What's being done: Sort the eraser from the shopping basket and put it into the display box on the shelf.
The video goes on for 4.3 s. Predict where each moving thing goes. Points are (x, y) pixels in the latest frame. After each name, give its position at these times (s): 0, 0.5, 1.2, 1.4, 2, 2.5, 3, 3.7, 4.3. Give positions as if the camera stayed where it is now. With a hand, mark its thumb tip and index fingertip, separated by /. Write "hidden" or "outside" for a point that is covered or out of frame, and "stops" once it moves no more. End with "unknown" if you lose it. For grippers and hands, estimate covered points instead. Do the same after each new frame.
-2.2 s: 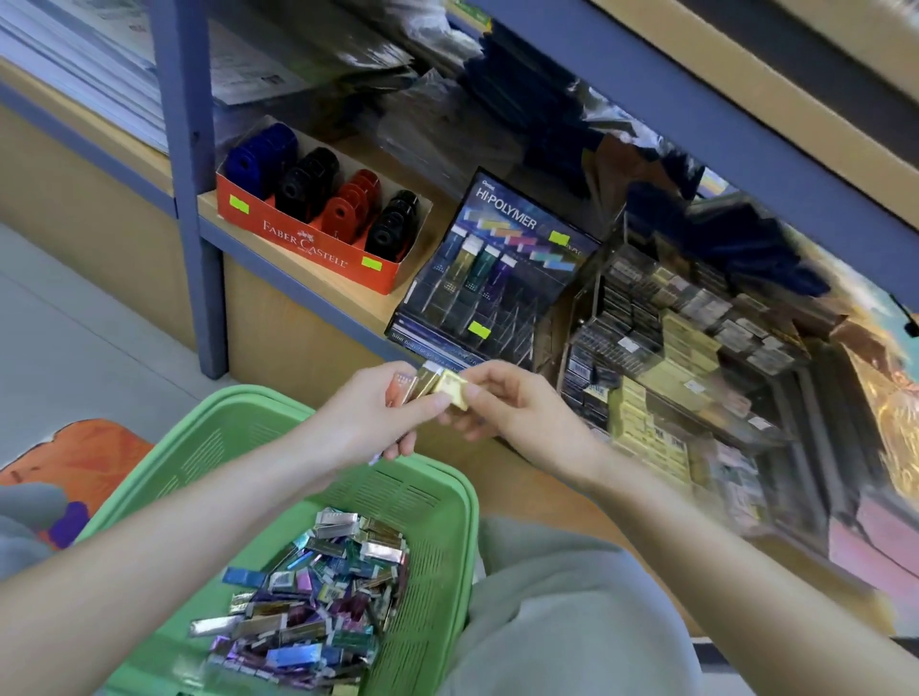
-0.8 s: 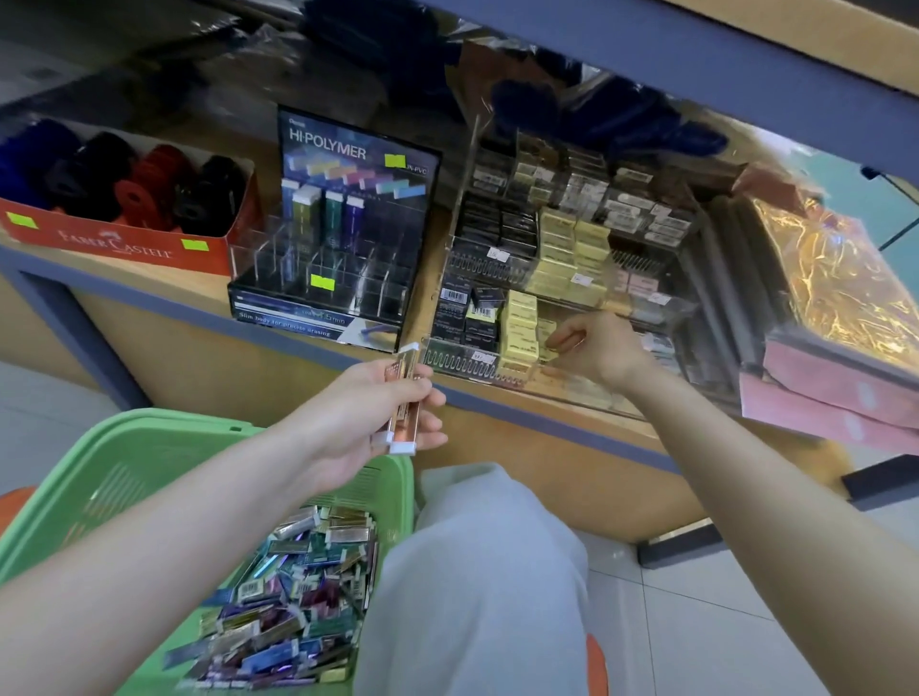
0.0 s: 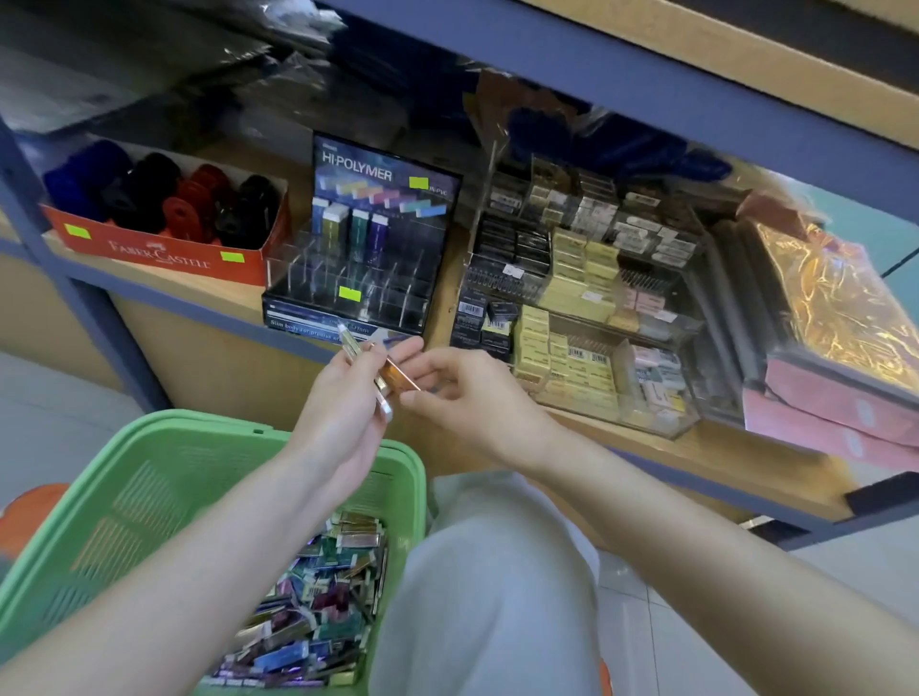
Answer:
slim copper eraser: (401, 377) (388, 238) (318, 203) (315, 205) (318, 225) (286, 221) (237, 213) hidden hidden
slim gold eraser: (362, 367) (239, 344) (191, 294) (201, 297) (209, 297) (206, 289) (218, 289) (311, 214) (314, 239)
slim copper eraser: (375, 389) (221, 362) (166, 317) (179, 318) (188, 317) (169, 310) (167, 315) (203, 305) (206, 304)
left hand: (379, 344)/(400, 337) (253, 348)/(261, 360) (198, 295)/(207, 317) (207, 298)/(220, 314) (212, 306)/(226, 302) (209, 297)/(214, 295) (185, 282)/(202, 324) (209, 287)/(226, 286) (203, 292)/(210, 286)
right hand: (401, 396)/(390, 385) (403, 232)/(409, 227) (320, 183)/(315, 184) (315, 182)/(313, 186) (314, 213)/(314, 207) (261, 200)/(267, 208) (235, 285)/(229, 280) (308, 190)/(307, 189) (315, 228)/(313, 219)

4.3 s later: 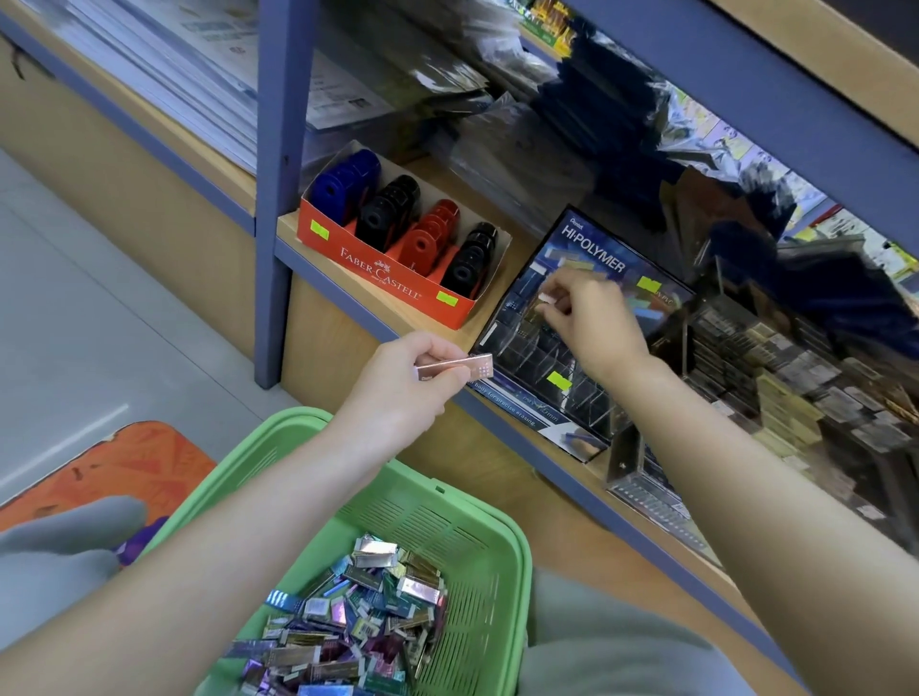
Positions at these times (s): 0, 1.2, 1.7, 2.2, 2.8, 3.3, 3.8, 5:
slim gold eraser: (533, 314) (558, 334) hidden hidden hidden hidden hidden hidden
slim copper eraser: (457, 369) (544, 434) (558, 303) (523, 335) (531, 341) stops
left hand: (464, 359)/(471, 356) (518, 401)/(536, 391) (518, 345)/(535, 315) (507, 345)/(531, 315) (312, 473)/(323, 458) (205, 544)/(210, 471) (188, 551)/(184, 486) (263, 556)/(269, 576)
right hand: (541, 306)/(540, 295) (550, 410)/(542, 394) (578, 280)/(576, 273) (544, 302)/(549, 289) (472, 467)/(465, 444) (330, 665)/(339, 589) (317, 655)/(329, 635) (327, 597)/(323, 603)

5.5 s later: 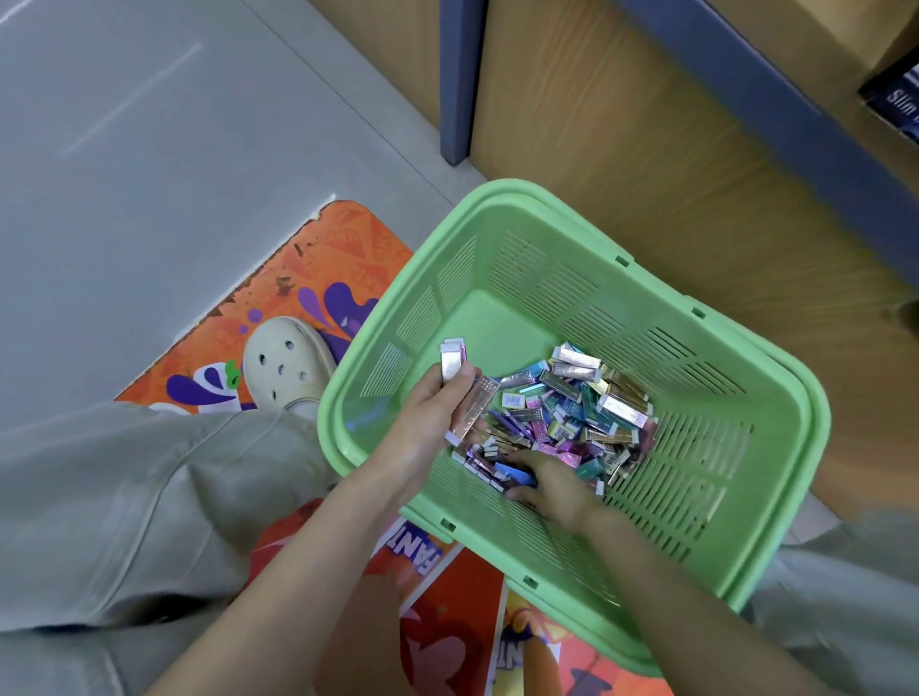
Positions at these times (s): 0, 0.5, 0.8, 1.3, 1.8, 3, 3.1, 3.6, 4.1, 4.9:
bunch of slim metallic erasers: (458, 373) (454, 374) (480, 382) (464, 384) (466, 387) (636, 438) (692, 431) (918, 137) outside outside
slim teal eraser: hidden (572, 472) (572, 472) (572, 472) (566, 478) (785, 590) outside outside outside outside
slim pink eraser: hidden hidden hidden (553, 453) hidden (666, 450) (715, 448) (871, 268) (917, 184) outside
slim pink eraser: hidden (527, 412) (509, 384) (480, 408) (481, 419) (622, 535) (667, 536) (813, 327) (848, 233) (829, 172)
left hand: (472, 367)/(484, 379) (478, 383)/(480, 383) (499, 374)/(504, 378) (502, 377)/(494, 380) (504, 387)/(496, 382) (750, 494)/(704, 483) (815, 494)/(756, 490) outside outside outside
right hand: (503, 494)/(505, 455) (520, 391)/(517, 376) (506, 369)/(491, 349) (562, 429)/(557, 424) (553, 500)/(556, 468) (711, 535)/(719, 515) (815, 538)/(827, 499) outside outside outside

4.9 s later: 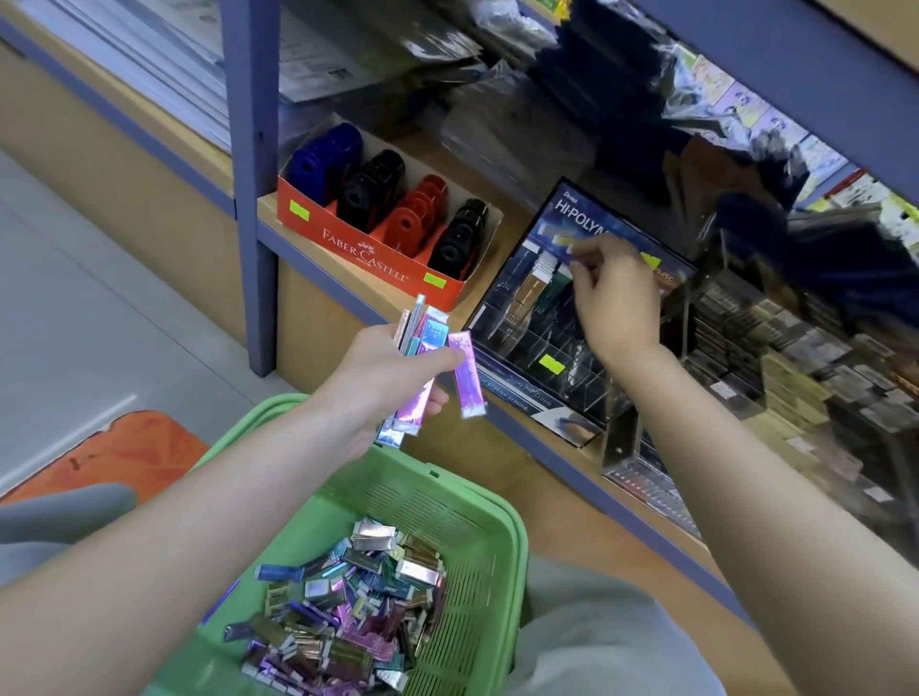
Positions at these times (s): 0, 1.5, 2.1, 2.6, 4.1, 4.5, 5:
bunch of slim metallic erasers: (412, 329) (443, 362) (443, 353) (434, 357) (434, 339) (433, 343) (444, 341)
slim pink eraser: (467, 375) (610, 299) (594, 308) (595, 309) hidden hidden hidden
slim pink eraser: (415, 400) (469, 398) (487, 390) (486, 390) (587, 315) stops
slim blue eraser: hidden (460, 370) (480, 363) (477, 366) (473, 365) (490, 368) (520, 393)
slim blue eraser: hidden (444, 441) (448, 439) (442, 445) (438, 432) (418, 438) (416, 440)
left hand: (462, 343)/(451, 343) (489, 375)/(484, 377) (503, 380)/(495, 377) (498, 384)/(490, 381) (476, 364)/(474, 359) (489, 365)/(483, 358) (505, 358)/(492, 370)
right hand: (578, 261)/(576, 250) (622, 287)/(623, 277) (599, 299)/(609, 284) (524, 332)/(516, 344) (596, 308)/(608, 287) (564, 297)/(554, 291) (513, 389)/(526, 388)

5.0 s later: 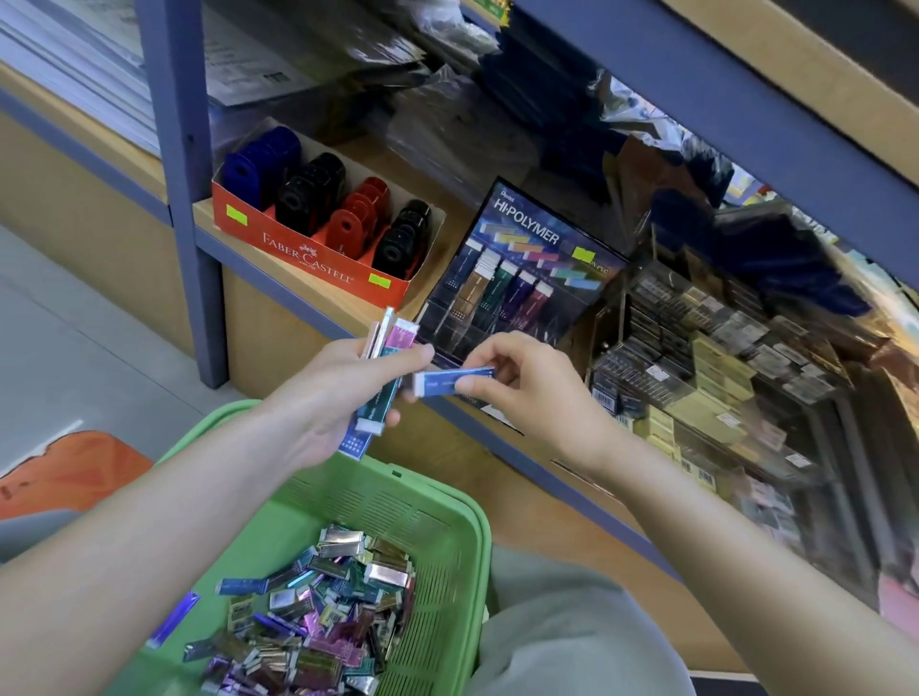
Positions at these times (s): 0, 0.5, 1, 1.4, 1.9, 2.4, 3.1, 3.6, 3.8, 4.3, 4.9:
bunch of slim metallic erasers: (381, 337) (380, 326) (375, 326) (378, 326) (369, 319) (354, 308) (344, 310) (362, 310) (363, 315) (361, 317) (365, 325)
slim blue eraser: (452, 382) (463, 357) (540, 286) (538, 267) (477, 260) (458, 270) stops
slim teal eraser: (381, 395) (393, 377) (396, 371) (404, 363) (404, 349) (395, 334) (410, 351) (511, 287) (524, 276) (500, 290) (492, 292)
slim pink eraser: (399, 340) (394, 325) (387, 328) (391, 328) (383, 319) (367, 305) (363, 308) (380, 315) (385, 316) (387, 318) (401, 329)
slim blue eraser: (358, 436) (368, 429) (376, 418) (373, 416) (373, 404) (360, 392) (347, 392) (367, 389) (366, 391) (366, 392) (354, 401)
left hand: (440, 351)/(431, 363) (444, 340)/(435, 347) (412, 343)/(410, 343) (414, 345)/(413, 343) (403, 340)/(400, 331) (397, 320)/(392, 315) (407, 322)/(402, 327) (396, 332)/(411, 333) (396, 331)/(406, 333) (393, 324)/(396, 325) (401, 333)/(400, 332)
right hand: (451, 379)/(462, 378) (430, 380)/(442, 339) (542, 275)/(547, 269) (546, 250)/(543, 245) (480, 235)/(479, 229) (462, 244)/(466, 236) (400, 341)/(391, 339) (515, 275)/(525, 263) (533, 258)/(541, 252) (505, 274)/(511, 263) (508, 250)/(509, 242)

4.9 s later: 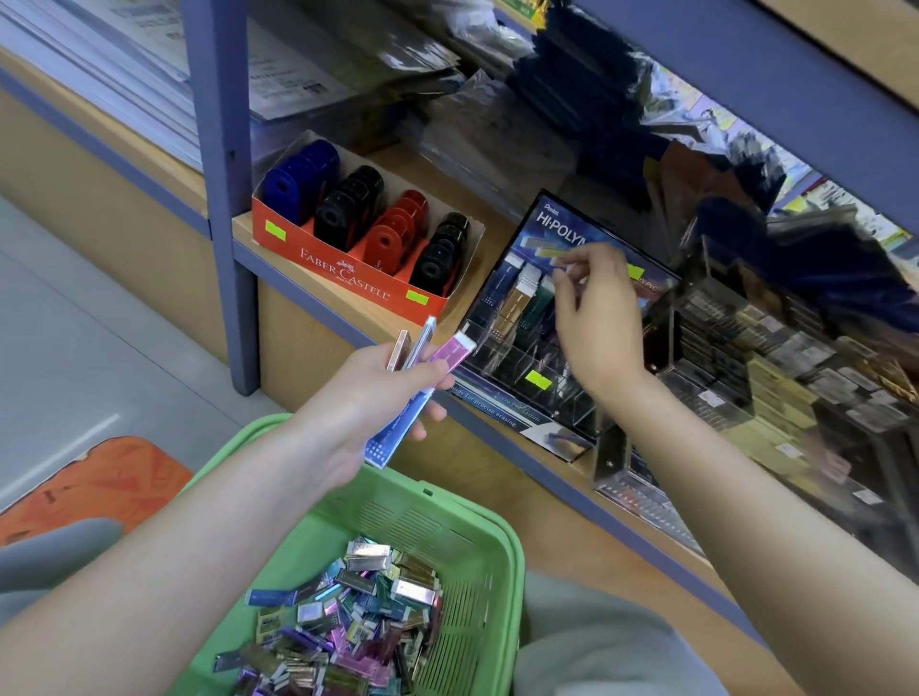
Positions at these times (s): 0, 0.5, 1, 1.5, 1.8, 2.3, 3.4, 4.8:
bunch of slim metallic erasers: (411, 349) (427, 364) (419, 355) (403, 350) (364, 338) (366, 353) (367, 361) (389, 348)
slim pink eraser: (449, 354) (509, 367) (594, 314) (577, 326) (580, 331) (588, 344) hidden hidden
slim blue eraser: (398, 428) (407, 442) (434, 427) (419, 426) (406, 408) (409, 434) (534, 259) (488, 283)
left hand: (447, 357)/(447, 355) (477, 374)/(472, 384) (453, 385)/(459, 368) (439, 377)/(451, 364) (408, 360)/(412, 349) (418, 372)/(422, 365) (388, 366)/(388, 383) (405, 359)/(415, 356)
right hand: (559, 269)/(559, 260) (536, 355)/(536, 351) (614, 298)/(612, 292) (585, 312)/(591, 301) (574, 308)/(580, 297) (410, 454)/(413, 465) (538, 243)/(544, 236) (503, 229)/(495, 226)

